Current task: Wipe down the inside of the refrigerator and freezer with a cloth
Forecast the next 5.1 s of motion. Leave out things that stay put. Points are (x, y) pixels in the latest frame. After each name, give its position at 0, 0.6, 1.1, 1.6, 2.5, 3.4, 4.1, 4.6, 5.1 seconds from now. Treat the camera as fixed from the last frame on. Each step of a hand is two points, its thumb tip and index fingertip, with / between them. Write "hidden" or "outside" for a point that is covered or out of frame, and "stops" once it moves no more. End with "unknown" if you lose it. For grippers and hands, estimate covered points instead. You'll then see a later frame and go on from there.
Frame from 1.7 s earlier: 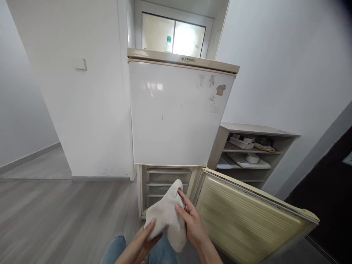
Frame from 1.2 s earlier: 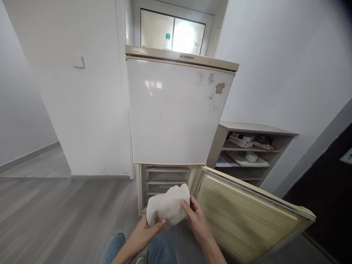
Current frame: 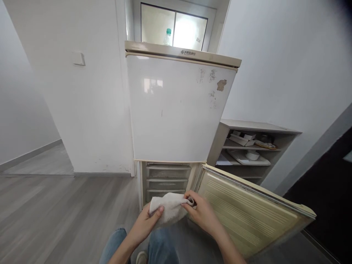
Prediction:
white cleaning cloth: (170, 208) (177, 218) (174, 212) (163, 225) (172, 201) (186, 216) (165, 205) (165, 211) (164, 209)
left hand: (162, 206)/(165, 200) (164, 212)/(167, 205) (162, 196)/(162, 198) (167, 194)/(167, 197) (147, 208)/(150, 200) (169, 221)/(169, 190) (158, 199)/(162, 194) (158, 205)/(161, 203) (152, 194)/(156, 193)
right hand: (183, 203)/(184, 203) (188, 202)/(193, 202) (192, 192)/(195, 195) (180, 196)/(177, 183) (197, 176)/(196, 176) (182, 188)/(181, 189) (188, 195)/(175, 200) (178, 201)/(178, 191) (183, 193)/(182, 193)

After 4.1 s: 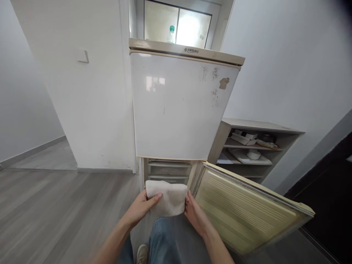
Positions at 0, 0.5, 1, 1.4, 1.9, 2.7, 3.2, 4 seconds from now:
white cleaning cloth: (167, 199) (167, 204) (165, 202) (164, 197) (164, 199) (165, 217) (165, 219) (170, 214)
left hand: (160, 193)/(164, 189) (160, 198)/(162, 196) (154, 188)/(158, 187) (157, 193)/(155, 177) (154, 198)/(154, 179) (152, 207)/(150, 216) (157, 199)/(158, 197) unknown
right hand: (188, 190)/(176, 195) (179, 195)/(179, 187) (184, 188)/(183, 188) (177, 191)/(175, 186) (176, 195)/(175, 188) (186, 213)/(181, 214) (167, 226)/(167, 206) (182, 203)/(179, 198)

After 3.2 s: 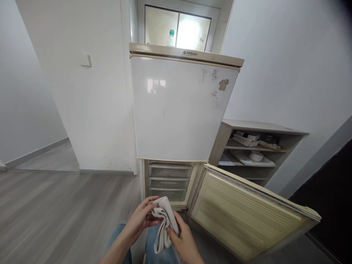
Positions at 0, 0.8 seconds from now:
white cleaning cloth: (164, 222) (169, 217)
right hand: (167, 230)/(166, 209) (181, 206)/(179, 201)

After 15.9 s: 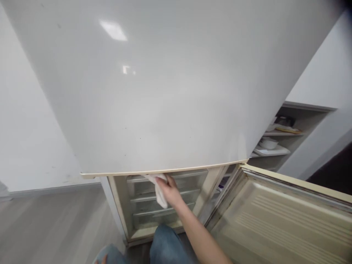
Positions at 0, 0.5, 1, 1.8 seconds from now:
white cleaning cloth: (159, 188) (187, 210) (210, 222) (219, 226)
translucent freezer drawer: (170, 181) (170, 181) (170, 181) (168, 192)
right hand: (156, 179)/(152, 176) (193, 201)/(185, 199) (216, 213)/(208, 212) (227, 219)/(220, 215)

